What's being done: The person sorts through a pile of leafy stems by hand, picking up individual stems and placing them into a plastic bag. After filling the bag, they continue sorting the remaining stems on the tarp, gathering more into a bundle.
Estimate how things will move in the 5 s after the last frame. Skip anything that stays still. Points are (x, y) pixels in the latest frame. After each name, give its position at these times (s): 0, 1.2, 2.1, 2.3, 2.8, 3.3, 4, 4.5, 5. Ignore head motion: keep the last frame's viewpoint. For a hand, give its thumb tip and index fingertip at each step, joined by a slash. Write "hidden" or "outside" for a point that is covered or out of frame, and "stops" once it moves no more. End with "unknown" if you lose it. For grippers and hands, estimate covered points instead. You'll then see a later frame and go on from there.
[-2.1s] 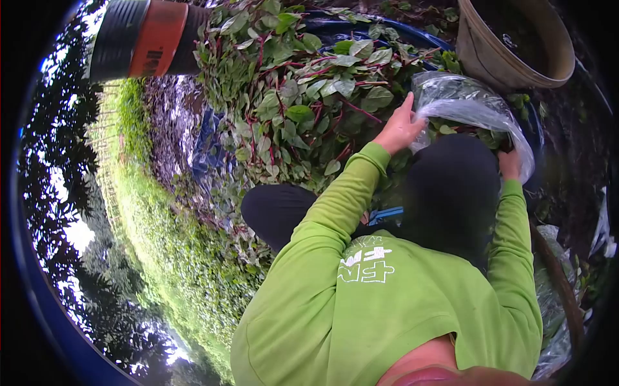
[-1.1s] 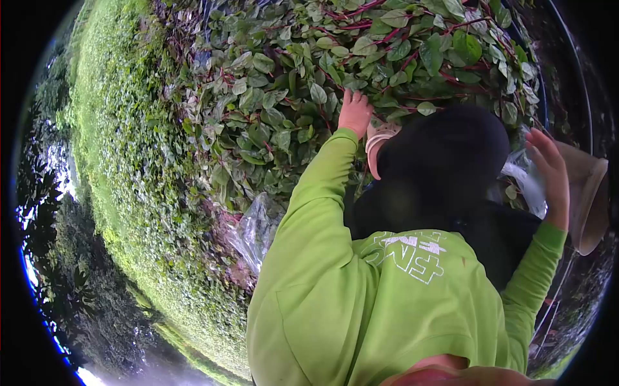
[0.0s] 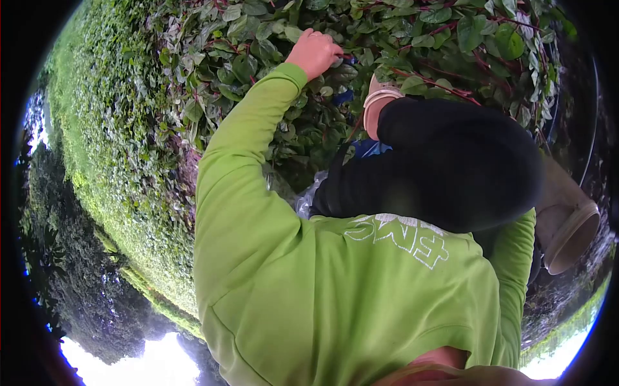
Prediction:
bundle of red-stemmed leafy greens: (435, 87) (479, 76) (515, 93) (515, 107) (519, 126) (513, 132) (451, 170) (481, 200) (486, 169)
left hand: (333, 58)/(336, 54) outside outside outside (522, 62)/(519, 55) (536, 98)/(529, 107) (440, 126)/(445, 114) (454, 106)/(458, 103) (502, 139)/(500, 144)
right hand: (484, 136)/(484, 124) (501, 90)/(498, 81) (535, 140)/(544, 118) (538, 148)/(542, 129) (528, 135)/(532, 126) (534, 134)/(536, 127) (493, 209)/(494, 205) (483, 206)/(482, 201) (501, 174)/(503, 170)

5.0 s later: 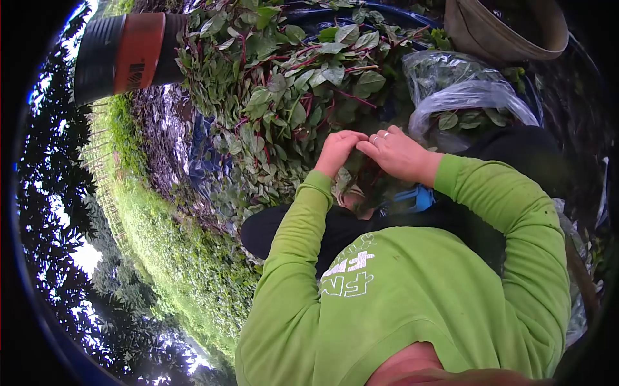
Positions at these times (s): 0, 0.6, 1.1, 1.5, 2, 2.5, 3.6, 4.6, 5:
bundle of red-stemmed leafy greens: (372, 169) (382, 154) (389, 153) (380, 136) (372, 136) (364, 137) (351, 136) (339, 138) (341, 145)
left hand: (355, 141)/(364, 139) (366, 107)/(372, 98) (366, 104)/(365, 104) (359, 95)/(361, 90) (357, 120)/(358, 112) (301, 74)/(300, 67) (286, 83)/(279, 81) (302, 98)/(305, 102) (313, 121)/(317, 113)
right hand: (376, 156)/(374, 152) (379, 137)/(372, 129) (391, 137)/(389, 133) (385, 120)/(381, 111) (381, 124)/(372, 116) (377, 128)/(368, 124) (361, 129)/(359, 126) (338, 128)/(332, 122) (347, 136)/(346, 133)

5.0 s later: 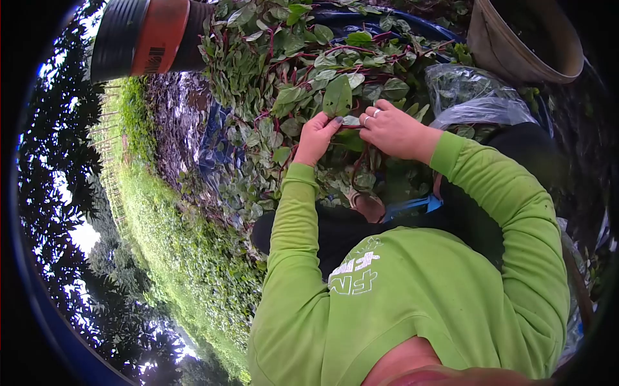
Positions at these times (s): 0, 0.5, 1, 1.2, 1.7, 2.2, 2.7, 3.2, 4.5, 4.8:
bundle of red-stemmed leafy greens: (366, 147) (356, 159) (350, 164) (352, 169) (364, 150) (374, 122) (365, 131) (376, 134) (356, 144) (360, 142)
left hand: (339, 120)/(344, 113) (254, 166)/(262, 163) (319, 163)/(320, 160) (279, 193)/(268, 184) (351, 128)/(349, 116) (343, 47)/(345, 42) (350, 105)/(353, 99) (331, 74)/(331, 67) (348, 121)/(352, 117) (334, 87)/(331, 78)
right hand: (373, 138)/(372, 135) (367, 150)/(366, 148) (358, 161)/(357, 157) (357, 162)/(356, 158) (370, 142)/(366, 141) (379, 113)/(377, 108) (377, 123)/(371, 118) (386, 128)/(381, 121) (360, 131)/(360, 127) (367, 132)/(367, 129)

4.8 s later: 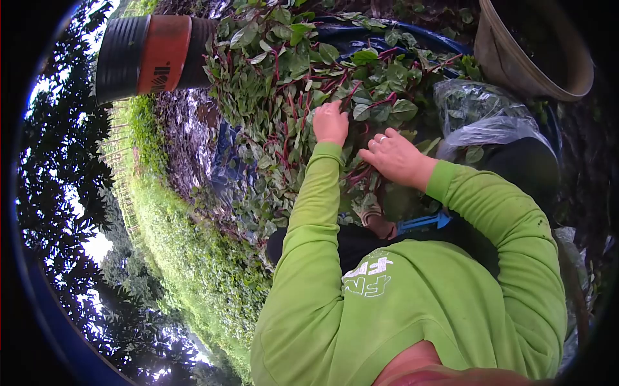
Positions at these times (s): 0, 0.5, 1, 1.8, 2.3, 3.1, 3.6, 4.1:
bundle of red-stemmed leafy greens: (369, 172) (366, 167) (364, 167) (361, 171) (365, 171) (371, 171) (383, 172) (388, 176)
left hand: (342, 112)/(339, 102) (309, 106)/(305, 99) (296, 112)/(288, 99) (306, 144)/(298, 140) (356, 157)/(355, 143) (349, 131)/(353, 122) (366, 107)/(364, 100) (369, 151)/(378, 147)
right hand: (376, 162)/(376, 158) (376, 157)/(370, 153) (377, 156)/(373, 151) (370, 159)/(367, 156) (371, 159)/(369, 155) (378, 160)/(373, 153) (394, 164)/(391, 160) (395, 169)/(394, 164)

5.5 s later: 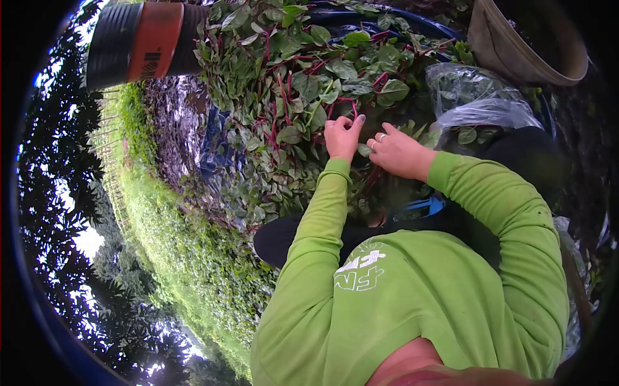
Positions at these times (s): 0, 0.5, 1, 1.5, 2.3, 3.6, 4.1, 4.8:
bundle of red-stemmed leafy greens: (377, 169) (370, 168) (369, 170) (367, 167) (365, 177) (363, 167) (368, 163) (378, 160)
left hand: (361, 120)/(351, 125) (354, 163)/(356, 158) (318, 106)/(314, 99) (320, 130)/(322, 122) (376, 177)/(345, 150) (288, 94)/(284, 92) (289, 93)/(282, 88) (375, 124)/(382, 124)
right hand: (383, 161)/(382, 157) (373, 161)/(369, 156) (374, 164)/(368, 160) (378, 159)/(355, 156) (373, 172)/(351, 162) (375, 163)/(375, 162) (378, 162)/(379, 161) (381, 152)/(376, 146)

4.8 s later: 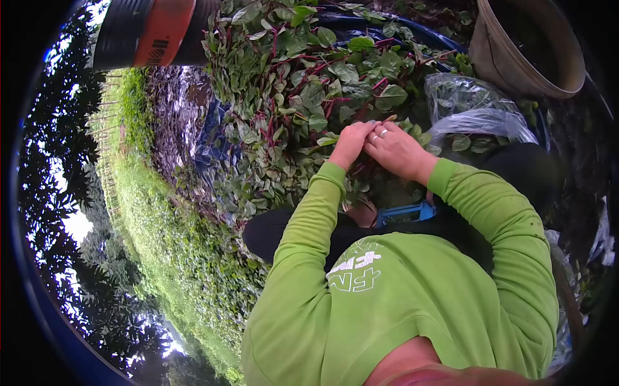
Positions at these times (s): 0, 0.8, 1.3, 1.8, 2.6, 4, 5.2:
bundle of red-stemmed leafy greens: (372, 159) (386, 173) (384, 170) (380, 167) (386, 164) (395, 172) (386, 170)
left hand: (372, 124)/(379, 125) (380, 173)/(377, 135) (359, 126)/(357, 118) (361, 145)/(360, 139) (364, 101)/(360, 89) (396, 145)/(401, 143) (371, 156)/(374, 160)
right hand: (376, 151)/(371, 145) (392, 180)/(382, 157) (394, 166)/(391, 162) (388, 164)/(387, 157) (395, 160)/(392, 157) (405, 169)/(406, 168) (403, 164)/(400, 157)

